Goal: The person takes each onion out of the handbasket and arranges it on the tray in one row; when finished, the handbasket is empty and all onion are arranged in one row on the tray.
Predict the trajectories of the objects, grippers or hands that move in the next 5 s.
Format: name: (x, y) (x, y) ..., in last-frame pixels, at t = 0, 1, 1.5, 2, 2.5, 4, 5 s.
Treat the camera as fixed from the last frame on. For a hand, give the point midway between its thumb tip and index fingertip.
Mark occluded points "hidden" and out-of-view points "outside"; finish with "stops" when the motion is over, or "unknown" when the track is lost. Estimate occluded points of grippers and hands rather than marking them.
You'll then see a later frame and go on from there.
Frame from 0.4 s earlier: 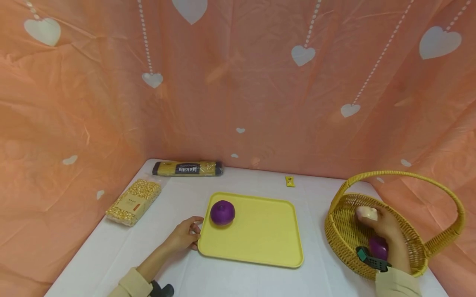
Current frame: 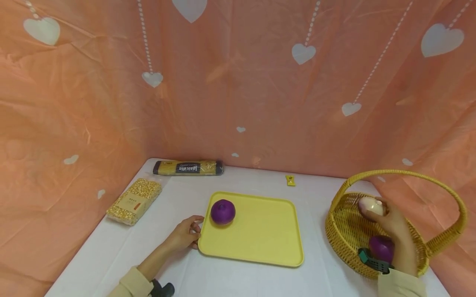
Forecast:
white onion with purple tinge: (371, 208) (371, 201) (365, 206) (349, 204) (325, 199) (279, 197) (262, 206)
right hand: (367, 206) (368, 198) (360, 203) (345, 204) (321, 199) (274, 198) (256, 205)

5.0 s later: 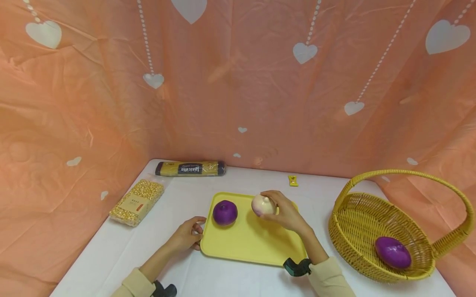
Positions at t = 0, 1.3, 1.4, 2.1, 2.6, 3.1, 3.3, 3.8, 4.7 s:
white onion with purple tinge: (264, 207) (255, 214) stops
right hand: (258, 206) (249, 213) (249, 213) (252, 210) (259, 205) (278, 200) (293, 199) (325, 200) (367, 207)

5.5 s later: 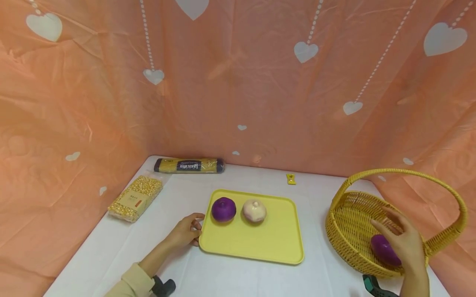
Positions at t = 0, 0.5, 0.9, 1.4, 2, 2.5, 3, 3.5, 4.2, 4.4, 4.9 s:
glossy oval purple onion: (386, 250) (386, 250) (386, 250) (386, 250) (384, 247) (382, 243) (380, 237) (378, 224) (360, 214) (351, 211) (321, 206)
right hand: (376, 214) (379, 217) (381, 218) (382, 222) (376, 228) (371, 231) (371, 225) (366, 215) (346, 207) (337, 206) (309, 202)

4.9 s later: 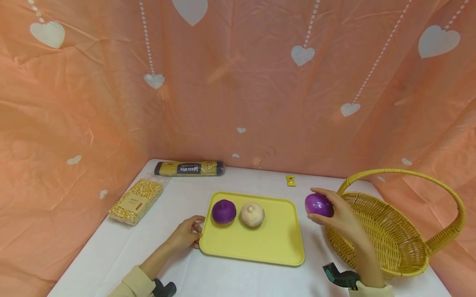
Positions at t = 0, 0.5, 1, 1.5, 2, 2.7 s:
glossy oval purple onion: (319, 206) (301, 207) (290, 210) (285, 213) (284, 214) (281, 216)
right hand: (308, 203) (291, 204) (280, 207) (276, 210) stops

